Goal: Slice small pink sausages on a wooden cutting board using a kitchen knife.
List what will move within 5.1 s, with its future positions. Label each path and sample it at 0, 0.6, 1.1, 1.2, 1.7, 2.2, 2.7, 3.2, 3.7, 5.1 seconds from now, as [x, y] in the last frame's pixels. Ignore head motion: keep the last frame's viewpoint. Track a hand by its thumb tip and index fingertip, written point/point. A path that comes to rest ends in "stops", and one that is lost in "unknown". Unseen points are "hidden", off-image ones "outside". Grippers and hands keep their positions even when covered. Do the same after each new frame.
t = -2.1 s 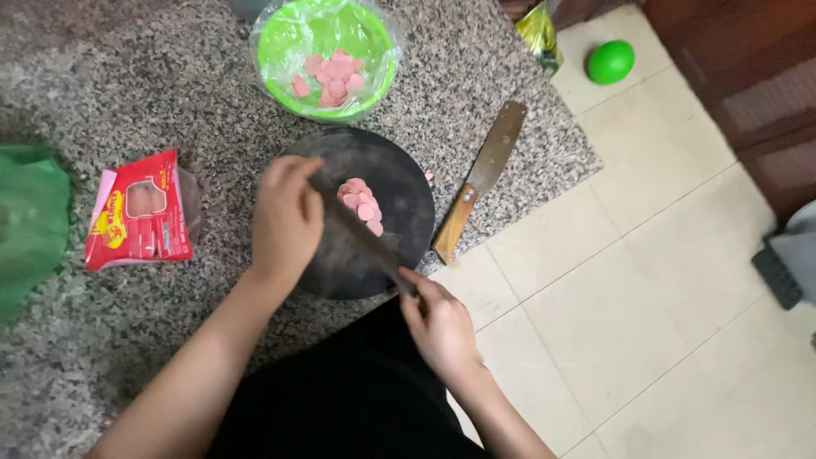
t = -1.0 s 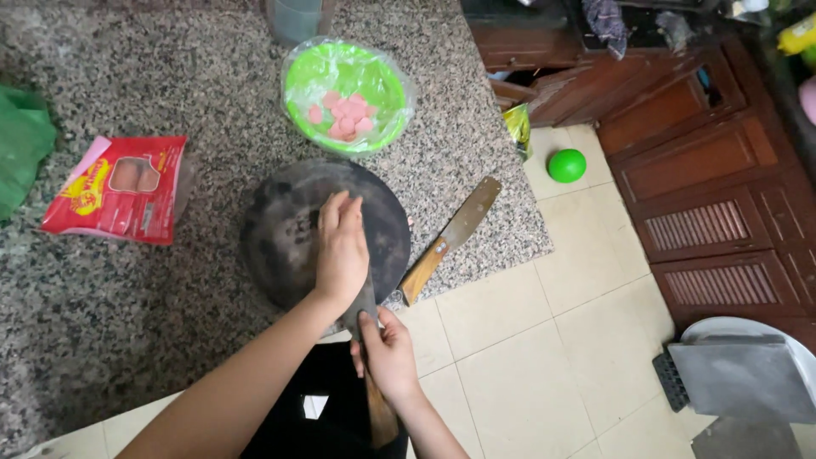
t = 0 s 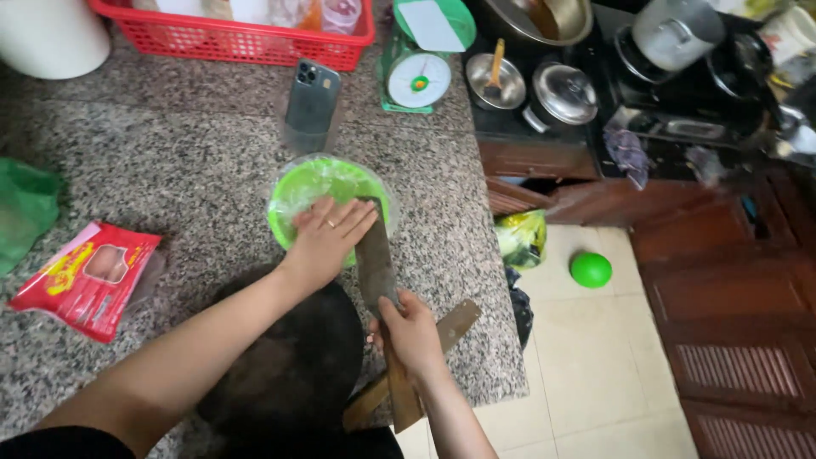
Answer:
square-tipped kitchen knife: [379, 283] [398, 300] [411, 350] [414, 375] outside outside outside [442, 386] [436, 328] [316, 393]
round dark cutting board: [283, 357] [283, 357] [283, 357] [283, 357] [283, 357] [283, 357] [283, 357] [314, 379] [330, 363] [291, 417]
red sausage package: [94, 278] [94, 278] [94, 278] [94, 278] [176, 227] [167, 233] [130, 266] [107, 305] stops
small pink sausage: hidden hidden hidden hidden hidden hidden hidden [261, 290] [286, 294] [317, 343]
left hand: [344, 244]/[372, 210] [319, 242]/[327, 209] [256, 290]/[242, 305] [209, 270]/[212, 261] [212, 219]/[201, 223] [175, 244]/[171, 231] [122, 262]/[128, 251] [255, 316]/[259, 294] [278, 311]/[282, 291] [301, 350]/[324, 336]
right hand: [384, 302]/[381, 306] [401, 331]/[394, 326] [390, 390]/[395, 385] [392, 421]/[396, 409] outside outside outside [396, 413]/[412, 415] [410, 364]/[425, 365] outside/[312, 426]

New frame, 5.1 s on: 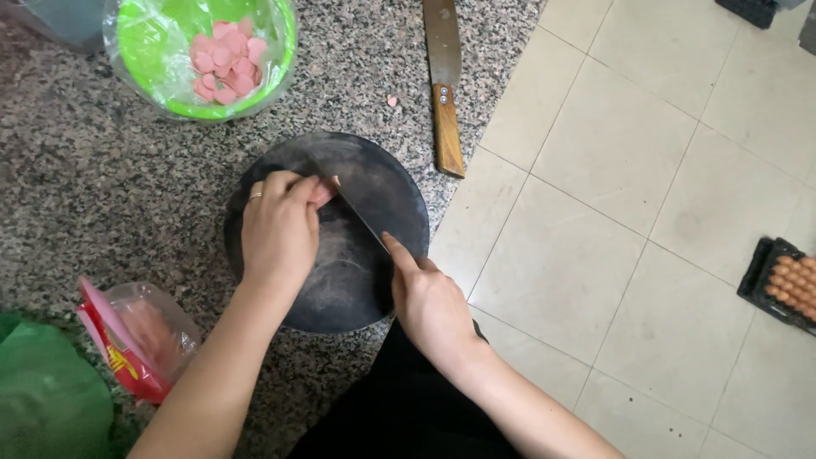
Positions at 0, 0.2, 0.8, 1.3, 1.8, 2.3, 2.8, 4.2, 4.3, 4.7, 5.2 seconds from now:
square-tipped kitchen knife: [360, 219] [357, 219] [338, 194] [413, 158] [352, 218] [342, 200] [358, 225] [349, 219] [342, 213] [332, 198] [359, 237]
left hand: [316, 211]/[318, 183] [327, 203]/[320, 194] [331, 197]/[324, 202] [334, 192]/[327, 199] [335, 191]/[324, 210] [336, 200]/[328, 211] [330, 199]/[327, 208] [331, 209]/[327, 218] [330, 208]/[326, 218] stops
right hand: [398, 276]/[384, 239] [399, 280]/[384, 240] [378, 251]/[365, 218] [435, 222]/[425, 188] [395, 279]/[380, 241] [385, 259]/[373, 225] [400, 283]/[387, 249] [391, 272]/[378, 240] [387, 266]/[373, 233] [380, 257]/[364, 223] [407, 295]/[391, 264]

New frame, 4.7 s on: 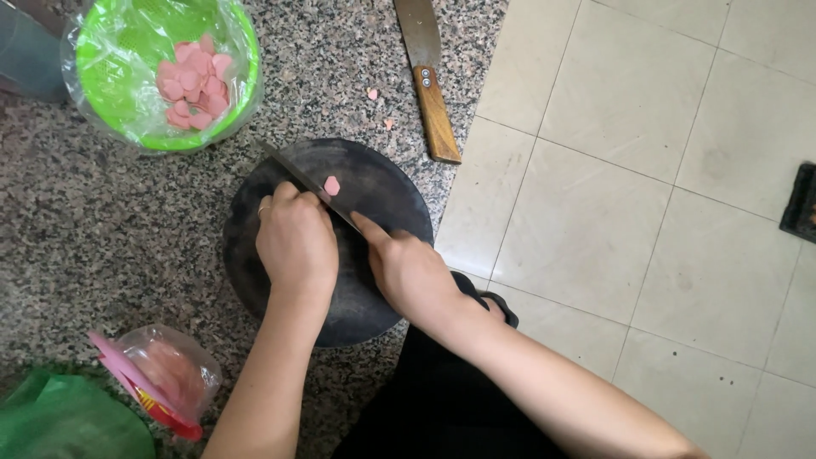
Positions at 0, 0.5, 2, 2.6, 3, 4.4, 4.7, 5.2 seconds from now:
square-tipped kitchen knife: [321, 195] [355, 232] [328, 204] [334, 212] [323, 200] [355, 234] [343, 220] [321, 200]
right hand: [380, 249]/[359, 216] [413, 284]/[393, 254] [382, 252]/[363, 225] [389, 258]/[369, 230] [377, 246]/[358, 219] [414, 287]/[392, 255] [399, 267]/[377, 239] [379, 246]/[357, 218]

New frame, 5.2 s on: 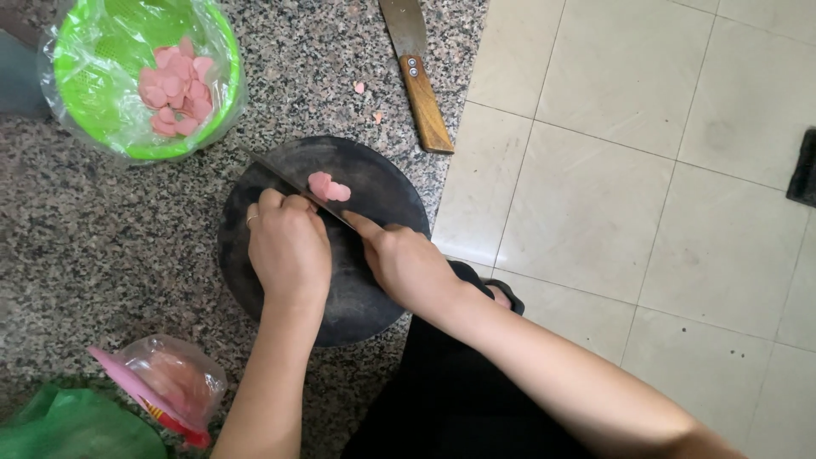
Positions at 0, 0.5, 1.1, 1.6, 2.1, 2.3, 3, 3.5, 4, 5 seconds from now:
square-tipped kitchen knife: [312, 199] [342, 228] [307, 198] [336, 225] [295, 192] [318, 212] [295, 197] [339, 228] [306, 206] [290, 214]
left hand: [308, 213]/[308, 217] [309, 217]/[305, 223] [308, 220]/[307, 222] [307, 220]/[303, 224] [307, 219]/[304, 222] [308, 223]/[304, 227] [310, 223]/[305, 225] [314, 224]/[305, 226] [309, 223]/[303, 226] [299, 240]/[299, 241]
right hand: [374, 242]/[351, 215] [407, 274]/[383, 244] [366, 245]/[346, 219] [401, 274]/[378, 247] [355, 234]/[335, 212] [377, 256]/[353, 228] [357, 243]/[337, 218] [405, 277]/[381, 248] [370, 249]/[348, 224] [353, 260]/[333, 233]

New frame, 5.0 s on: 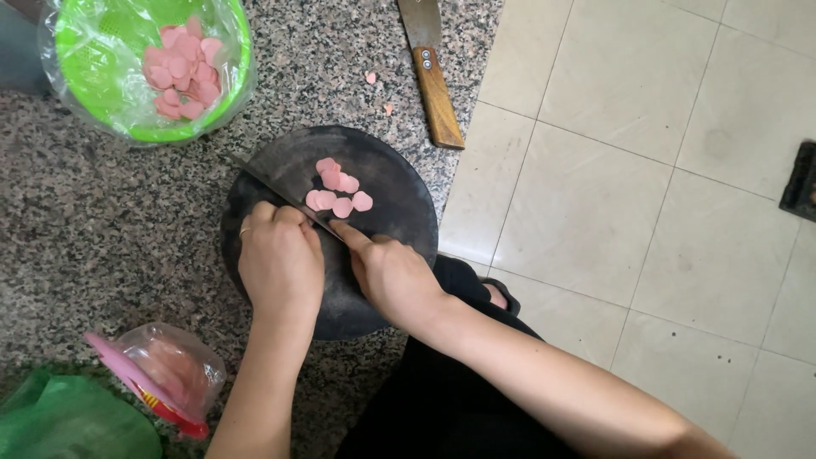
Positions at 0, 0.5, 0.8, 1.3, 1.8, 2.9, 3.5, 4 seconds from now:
square-tipped kitchen knife: [296, 204] [335, 206] [344, 206] [340, 223] [338, 222] [348, 229] [301, 189] [344, 226]
small pink sausage: hidden [306, 222] [309, 199] hidden hidden hidden hidden hidden
left hand: [303, 231]/[302, 232] [304, 243]/[298, 226] [307, 221]/[310, 209] [307, 199]/[301, 212] [313, 202]/[301, 214] [309, 207]/[303, 219] [312, 220]/[304, 219] [311, 219]/[302, 219]
right hand: [357, 253]/[338, 226] [395, 258]/[377, 231] [395, 258]/[377, 231] [407, 274]/[383, 242] [404, 273]/[382, 241] [412, 280]/[390, 251] [361, 234]/[340, 206] [412, 275]/[386, 245]

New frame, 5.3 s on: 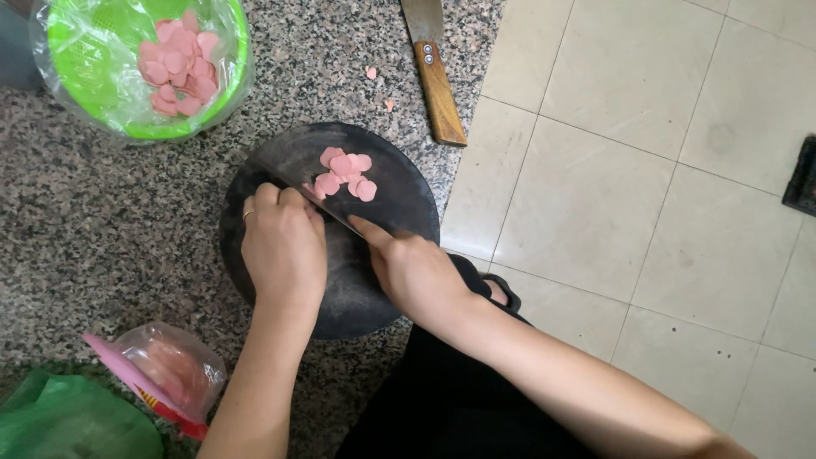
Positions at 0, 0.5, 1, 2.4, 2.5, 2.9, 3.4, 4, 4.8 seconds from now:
square-tipped kitchen knife: [316, 203] [328, 216] [339, 224] [329, 224] [321, 217] [284, 186] [332, 224] [283, 189] [342, 234]
right hand: [380, 249]/[358, 222] [391, 262]/[367, 234] [406, 271]/[382, 244] [395, 267]/[371, 241] [385, 260]/[362, 235] [351, 234]/[329, 211] [400, 271]/[377, 243] [351, 239]/[328, 211] [409, 280]/[385, 251]

